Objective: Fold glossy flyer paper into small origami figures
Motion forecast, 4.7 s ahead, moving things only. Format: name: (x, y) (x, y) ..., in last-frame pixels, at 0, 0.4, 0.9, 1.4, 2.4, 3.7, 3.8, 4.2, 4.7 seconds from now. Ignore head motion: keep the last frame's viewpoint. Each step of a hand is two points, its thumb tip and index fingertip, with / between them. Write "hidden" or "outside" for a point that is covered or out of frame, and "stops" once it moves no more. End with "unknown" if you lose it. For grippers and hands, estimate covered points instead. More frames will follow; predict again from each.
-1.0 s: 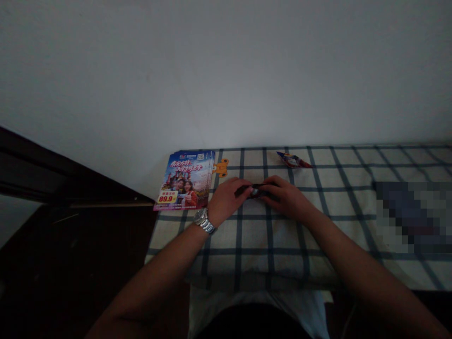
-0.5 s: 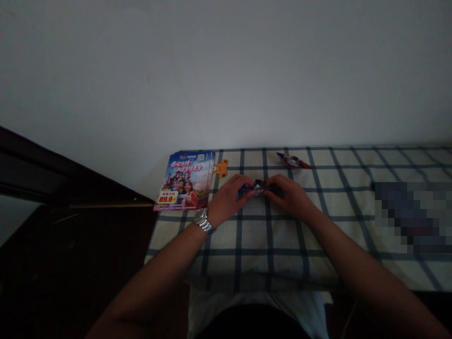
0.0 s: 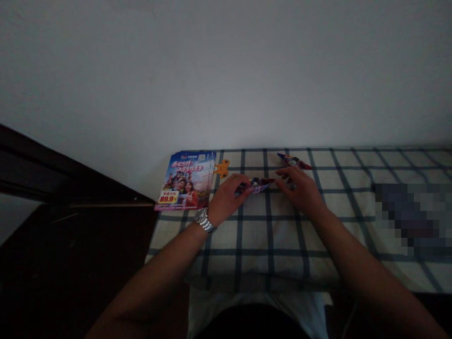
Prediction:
folded flyer paper boat: (294, 162) (293, 162) (293, 163) (275, 172) (268, 185) (266, 183) stops
right hand: (277, 181)/(276, 174) (297, 171)/(297, 163) (302, 172)/(301, 168) (289, 179)/(286, 178) (275, 193)/(273, 186) (279, 185)/(277, 183) (278, 186)/(276, 184) (278, 185)/(275, 179) (278, 186)/(273, 182)

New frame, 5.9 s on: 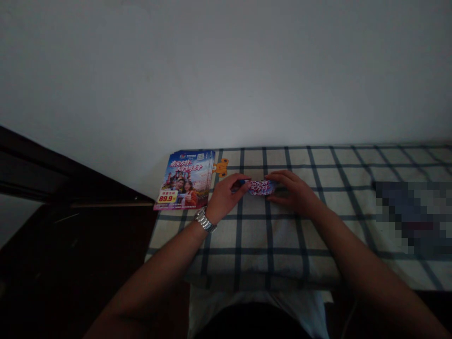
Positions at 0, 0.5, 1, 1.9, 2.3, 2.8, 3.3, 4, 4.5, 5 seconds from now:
folded flyer paper boat: (260, 187) (259, 188) (259, 188) (260, 190) (259, 191) (260, 190) (259, 188) (282, 162) (308, 157) (316, 157)
folded flyer paper boat: (261, 186) (261, 186) (261, 186) (261, 189) (261, 189) (261, 188) (260, 185) (282, 160) (309, 155) (316, 155)
left hand: (250, 185)/(251, 181) (255, 197)/(256, 180) (255, 195)/(255, 182) (258, 199)/(257, 185) (258, 199)/(255, 185) (257, 197)/(257, 185) (254, 194)/(257, 182) (250, 192)/(251, 176) stops
right hand: (270, 198)/(265, 178) (269, 196)/(264, 180) (269, 195)/(264, 182) (266, 198)/(261, 186) (266, 198)/(261, 187) (267, 199)/(264, 183) (273, 191)/(273, 184) (296, 170)/(297, 167) (321, 165)/(323, 163) (327, 167)/(329, 164)

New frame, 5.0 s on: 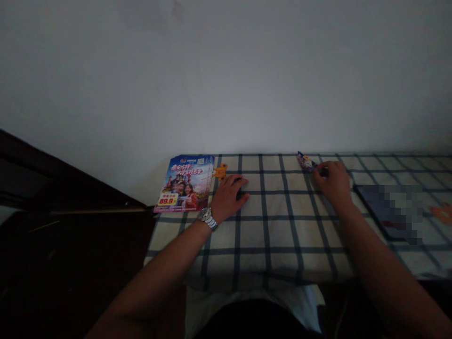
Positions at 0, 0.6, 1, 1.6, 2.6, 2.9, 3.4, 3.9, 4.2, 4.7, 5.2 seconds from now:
glossy colorful flyer sheet: (185, 184) (185, 184) (185, 184) (185, 184) (185, 184) (187, 184) (187, 185) (193, 188) (234, 187) (246, 185) (246, 184)
left hand: (247, 195)/(248, 183) (248, 195)/(249, 182) (247, 195)/(248, 183) (247, 195)/(249, 183) (193, 209)/(196, 195) (192, 213)/(194, 198) (188, 204)/(192, 200) (206, 199)/(207, 199) (241, 201)/(244, 198) (262, 212)/(262, 202) (260, 211)/(261, 203)
right hand: (315, 172)/(318, 169) (306, 172)/(306, 168) (277, 187)/(274, 186) (275, 188)/(273, 185) (275, 188)/(273, 187) (275, 188)/(273, 187) (275, 188)/(273, 188) (275, 187)/(273, 187) (275, 185)/(274, 185) (276, 185)/(274, 184) (266, 202)/(259, 189)

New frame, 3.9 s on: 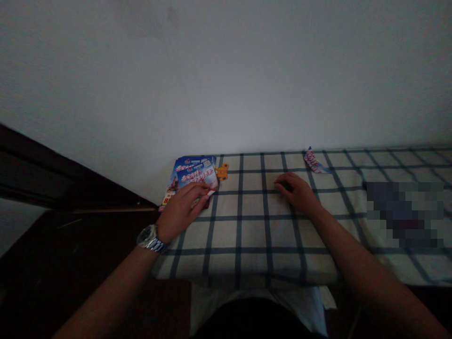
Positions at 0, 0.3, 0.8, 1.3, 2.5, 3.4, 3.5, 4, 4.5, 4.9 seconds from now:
glossy colorful flyer sheet: (194, 187) (235, 186) (247, 184) (247, 183) (251, 182) (256, 189) (256, 190) (256, 193) (256, 195) (257, 198)
left hand: (207, 198)/(209, 198) (242, 200)/(245, 197) (264, 211)/(264, 201) (262, 210)/(264, 202) (249, 201)/(252, 195) (249, 198)/(250, 195) (249, 197)/(250, 194) (251, 196)/(254, 189) (249, 196)/(251, 180) (246, 194)/(247, 181)
right hand: (278, 186)/(276, 186) (278, 184)/(277, 184) (279, 184)/(277, 183) (269, 202)/(262, 188) (273, 203)/(268, 191) (273, 198)/(272, 197) (273, 197)/(273, 197) (270, 193)/(271, 194) stops

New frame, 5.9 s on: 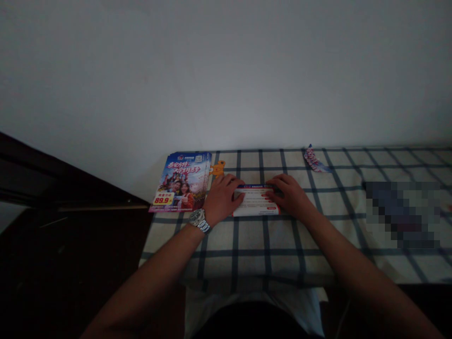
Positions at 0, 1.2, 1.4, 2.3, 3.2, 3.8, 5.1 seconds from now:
left hand: (243, 194)/(245, 186) (243, 193)/(244, 188) (243, 193)/(244, 188) (243, 193)/(244, 188) (243, 193)/(251, 191) (244, 197)/(253, 194) (251, 206)/(258, 197)
right hand: (269, 192)/(265, 185) (270, 191)/(267, 188) (269, 191)/(267, 188) (269, 190)/(267, 188) (268, 191)/(267, 192) (268, 190)/(267, 192) (263, 210)/(257, 197)

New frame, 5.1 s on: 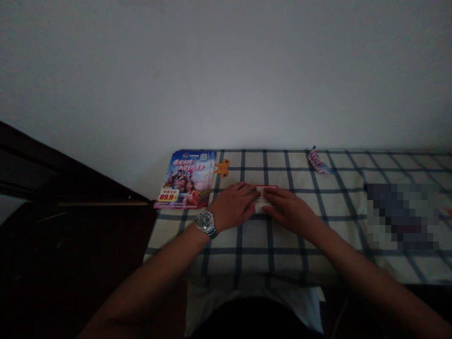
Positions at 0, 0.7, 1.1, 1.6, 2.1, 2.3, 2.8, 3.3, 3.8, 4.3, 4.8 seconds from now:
left hand: (255, 205)/(262, 196) (255, 208)/(262, 195) (255, 208)/(261, 194) (255, 209)/(261, 194) (255, 209)/(260, 194) (255, 209)/(260, 193) (254, 213)/(260, 194) stops
right hand: (266, 209)/(261, 196) (263, 210)/(260, 193) (261, 210)/(260, 191) stops

